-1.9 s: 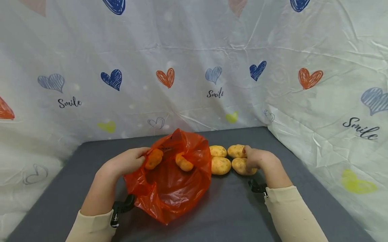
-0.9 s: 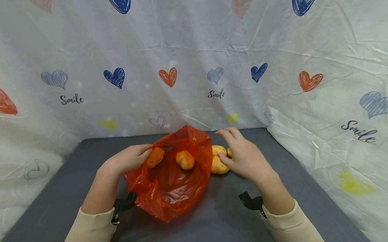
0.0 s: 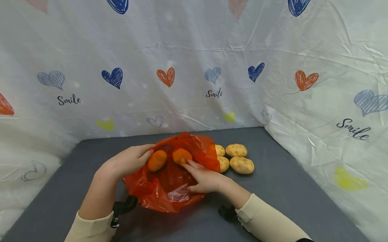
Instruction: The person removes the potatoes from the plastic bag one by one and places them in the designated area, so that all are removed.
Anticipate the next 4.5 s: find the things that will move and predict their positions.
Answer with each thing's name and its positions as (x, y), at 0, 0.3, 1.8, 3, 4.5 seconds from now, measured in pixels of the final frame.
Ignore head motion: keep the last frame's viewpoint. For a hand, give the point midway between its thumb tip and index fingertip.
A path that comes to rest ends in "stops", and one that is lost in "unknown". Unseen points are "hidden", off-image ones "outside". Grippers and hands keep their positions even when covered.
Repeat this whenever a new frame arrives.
yellow potato: (182, 157) (181, 160) (175, 152) (178, 164) (186, 174)
right hand: (184, 176) (185, 176) (182, 161) (175, 165) (183, 176)

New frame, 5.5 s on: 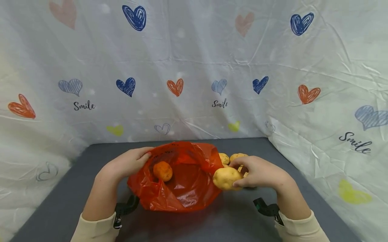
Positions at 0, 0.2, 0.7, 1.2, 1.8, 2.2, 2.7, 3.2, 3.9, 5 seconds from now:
red plastic bag: (176, 177) (176, 178) (178, 178) (177, 177) (176, 177) (173, 177) (176, 171) stops
yellow potato: (227, 179) (232, 176) (240, 188) (228, 190) stops
right hand: (229, 179) (234, 176) (242, 188) (229, 188) (226, 172) (187, 178) (162, 184) (165, 184) (166, 179) (161, 187)

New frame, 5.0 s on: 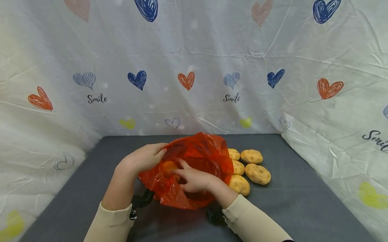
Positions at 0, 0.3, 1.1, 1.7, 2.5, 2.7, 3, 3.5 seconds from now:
red plastic bag: (188, 166) (189, 166) (185, 171) (183, 172) (185, 170) stops
yellow potato: (170, 168) (172, 169) (183, 166) (204, 177) (231, 173) (236, 172) (251, 175) (262, 184)
right hand: (171, 181) (171, 179) (178, 174) (200, 180) (229, 173) (235, 172) (248, 175) (264, 185)

